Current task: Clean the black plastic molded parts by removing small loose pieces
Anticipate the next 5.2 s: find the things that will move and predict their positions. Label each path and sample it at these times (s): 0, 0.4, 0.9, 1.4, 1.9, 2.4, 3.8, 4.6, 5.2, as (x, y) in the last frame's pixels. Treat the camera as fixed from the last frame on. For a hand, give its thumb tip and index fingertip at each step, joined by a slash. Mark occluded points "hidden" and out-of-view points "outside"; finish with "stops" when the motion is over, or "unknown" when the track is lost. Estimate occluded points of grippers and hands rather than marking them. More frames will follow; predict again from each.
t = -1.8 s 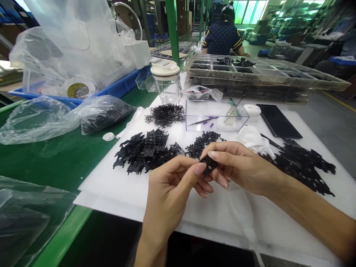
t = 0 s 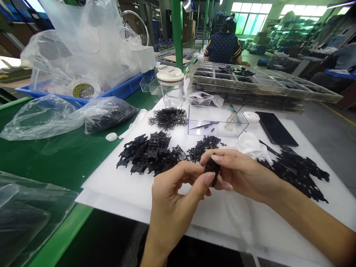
flat black plastic molded part: (212, 170) (212, 166) (213, 165) (226, 189) (228, 197) (219, 168) (199, 163) stops
left hand: (212, 173)/(213, 181) (210, 171)/(215, 180) (211, 173)/(204, 169) (224, 201)/(228, 163) (231, 214)/(233, 169) (225, 191)/(215, 150) (198, 167)/(195, 150) (198, 167)/(197, 152) (200, 164)/(199, 150)
right hand: (210, 156)/(201, 166) (213, 156)/(204, 168) (209, 162)/(203, 171) (220, 194)/(205, 187) (224, 202)/(205, 194) (221, 159)/(211, 169) (226, 140)/(221, 142) (227, 151)/(225, 152) (228, 142)/(225, 146)

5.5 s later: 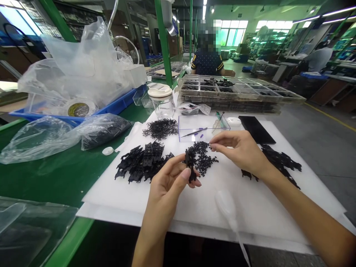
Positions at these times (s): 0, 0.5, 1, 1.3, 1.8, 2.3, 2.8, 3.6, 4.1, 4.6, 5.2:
left hand: (190, 166)/(189, 155) (194, 167)/(192, 157) (194, 168)/(194, 158) (195, 168)/(197, 160) (196, 166)/(194, 159) (196, 165)/(197, 161) (197, 166)/(195, 162) (196, 166)/(194, 163) (195, 167)/(197, 163) (193, 167)/(197, 162) (192, 169)/(197, 162)
right hand: (210, 145)/(209, 145) (200, 163)/(199, 161) (199, 166)/(199, 166) stops

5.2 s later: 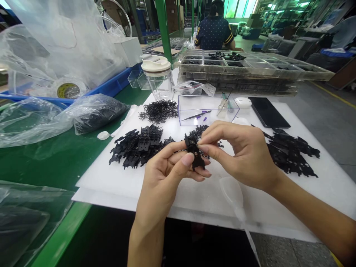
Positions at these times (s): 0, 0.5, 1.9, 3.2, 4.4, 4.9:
flat black plastic molded part: (195, 154) (195, 154) (197, 157) (207, 157) (197, 164) (201, 156)
white squeeze bottle with long nozzle: (232, 193) (232, 193) (232, 193) (232, 193) (290, 124) (242, 110)
left hand: (192, 153)/(198, 145) (195, 153)/(195, 147) (198, 156)/(204, 152) (202, 168)/(223, 156) (197, 164)/(204, 161) (201, 152)/(205, 164)
right hand: (201, 147)/(200, 151) (202, 148)/(202, 154) (196, 152)/(187, 144) (200, 145)/(207, 151) (281, 86)/(256, 130) (253, 89)/(221, 110)

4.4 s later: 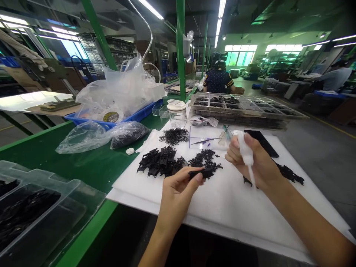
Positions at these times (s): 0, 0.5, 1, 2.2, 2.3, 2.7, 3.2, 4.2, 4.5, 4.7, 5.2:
flat black plastic molded part: (202, 173) (205, 169) (206, 166) (208, 168) stops
white squeeze bottle with long nozzle: (245, 151) (227, 142) (240, 143) (241, 150) (241, 150) (241, 150) (241, 151) (241, 152) (241, 152) (241, 152) (246, 149)
left hand: (203, 173)/(207, 171) (205, 166)/(208, 175) (207, 165)/(208, 168) (208, 166)/(207, 174) (208, 166)/(207, 174) (207, 167)/(207, 176) (208, 166)/(207, 176) (207, 168)/(206, 178) (208, 167)/(207, 178) (207, 167)/(207, 179) (206, 165)/(206, 176)
right hand: (242, 133)/(238, 153) (234, 131)/(218, 140) (242, 135)/(235, 141) (238, 141)/(230, 154) (238, 142)/(231, 155) (237, 141)/(232, 156) (236, 142)/(230, 156) (235, 144)/(230, 158) (236, 144)/(230, 158) (236, 144)/(230, 159) (243, 140)/(237, 152)

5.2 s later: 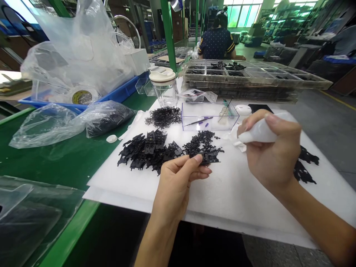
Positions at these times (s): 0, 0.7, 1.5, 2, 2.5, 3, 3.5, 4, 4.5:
flat black plastic molded part: (207, 158) (192, 156) (185, 160) (186, 159) (191, 157) (194, 157) stops
white squeeze bottle with long nozzle: (264, 130) (220, 158) (216, 176) stops
thin metal needle tool: (227, 108) (227, 108) (227, 108) (227, 106) (261, 79) (215, 129) (215, 130) (223, 106) (238, 97)
left hand: (203, 154)/(203, 168) (189, 152)/(183, 178) (187, 155)/(180, 180) (186, 153)/(180, 185) (190, 153)/(179, 181) (191, 152)/(179, 182) (191, 152)/(180, 181) (191, 152)/(180, 182) (191, 153)/(186, 180)
right hand: (259, 115)/(249, 134) (209, 166)/(206, 160) (234, 181)/(221, 165) (226, 104)/(229, 107) (262, 77)/(262, 82) (218, 120)/(220, 122) (217, 121)/(222, 124) (236, 95)/(238, 98) (249, 89)/(250, 90)

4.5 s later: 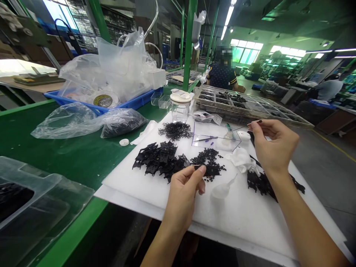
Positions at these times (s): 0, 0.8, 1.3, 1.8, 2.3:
thin metal needle tool: (244, 127) (234, 133) stops
left hand: (205, 166)/(198, 189) (203, 169)/(210, 169) (213, 174)/(208, 160) (213, 173)/(203, 161) (204, 165)/(204, 163)
right hand: (253, 123)/(253, 123) (239, 129)/(242, 123) (218, 143)/(225, 161) (206, 158)/(226, 166) (206, 157)/(218, 167)

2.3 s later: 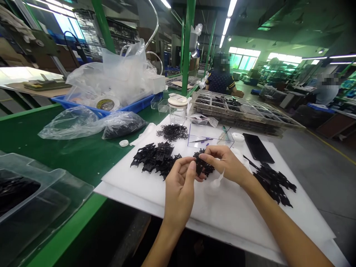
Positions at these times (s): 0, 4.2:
flat black plastic molded part: (202, 165) (190, 170)

